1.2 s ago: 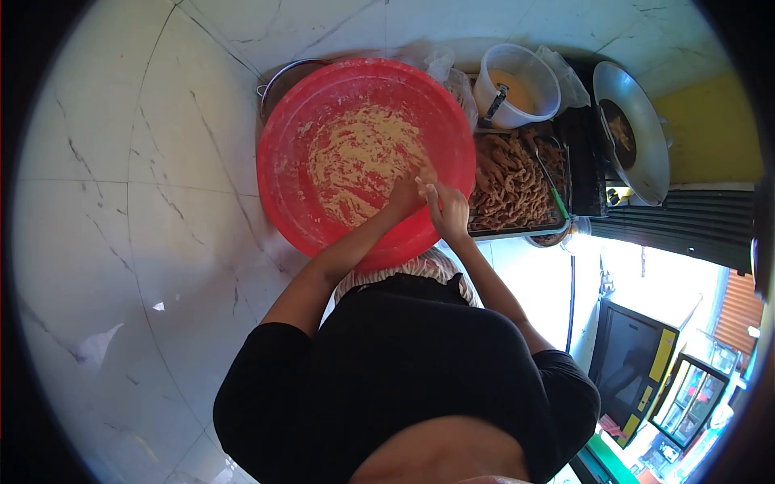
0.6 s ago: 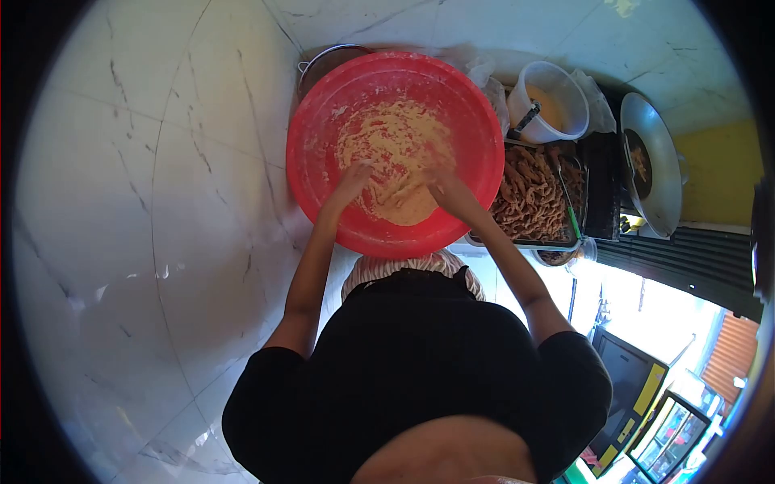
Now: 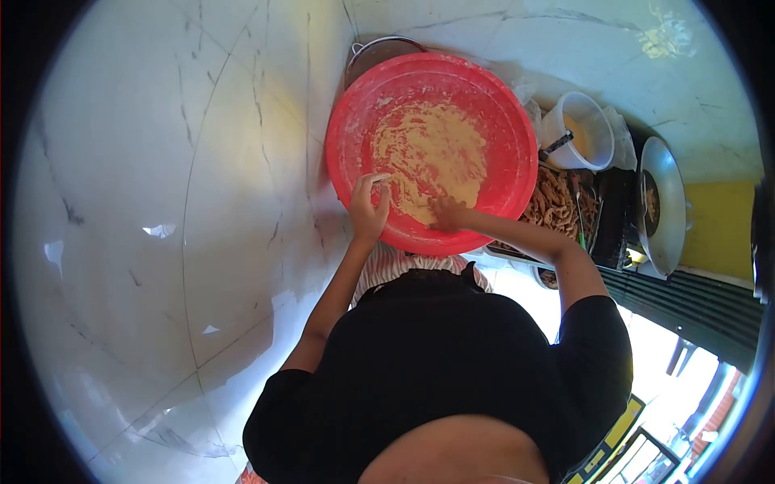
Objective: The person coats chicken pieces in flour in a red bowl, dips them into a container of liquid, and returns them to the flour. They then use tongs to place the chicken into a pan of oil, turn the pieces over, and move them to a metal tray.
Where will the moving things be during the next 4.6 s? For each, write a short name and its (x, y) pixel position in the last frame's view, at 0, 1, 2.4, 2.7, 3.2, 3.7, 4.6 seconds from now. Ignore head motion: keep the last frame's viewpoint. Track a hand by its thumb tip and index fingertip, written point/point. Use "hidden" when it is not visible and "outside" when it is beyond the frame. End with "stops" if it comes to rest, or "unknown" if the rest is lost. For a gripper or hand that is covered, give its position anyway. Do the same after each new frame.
right hand: (424, 230)/(427, 199) (388, 188)/(390, 160) (407, 234)/(409, 220) (396, 183)/(392, 189) (385, 214)/(380, 191) (407, 190)/(405, 189) (401, 164)/(400, 169)

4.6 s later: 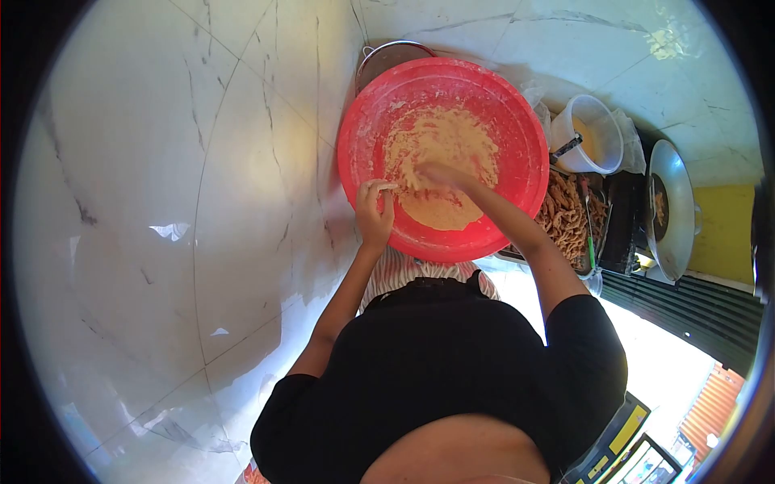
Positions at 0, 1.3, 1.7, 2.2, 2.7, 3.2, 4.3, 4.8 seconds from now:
right hand: (412, 168)/(412, 172) (403, 187)/(394, 171) (437, 226)/(426, 218) (442, 217)/(432, 209) (444, 224)/(450, 189) (398, 208)/(402, 206) (422, 235)/(428, 223) (404, 170)/(405, 155)

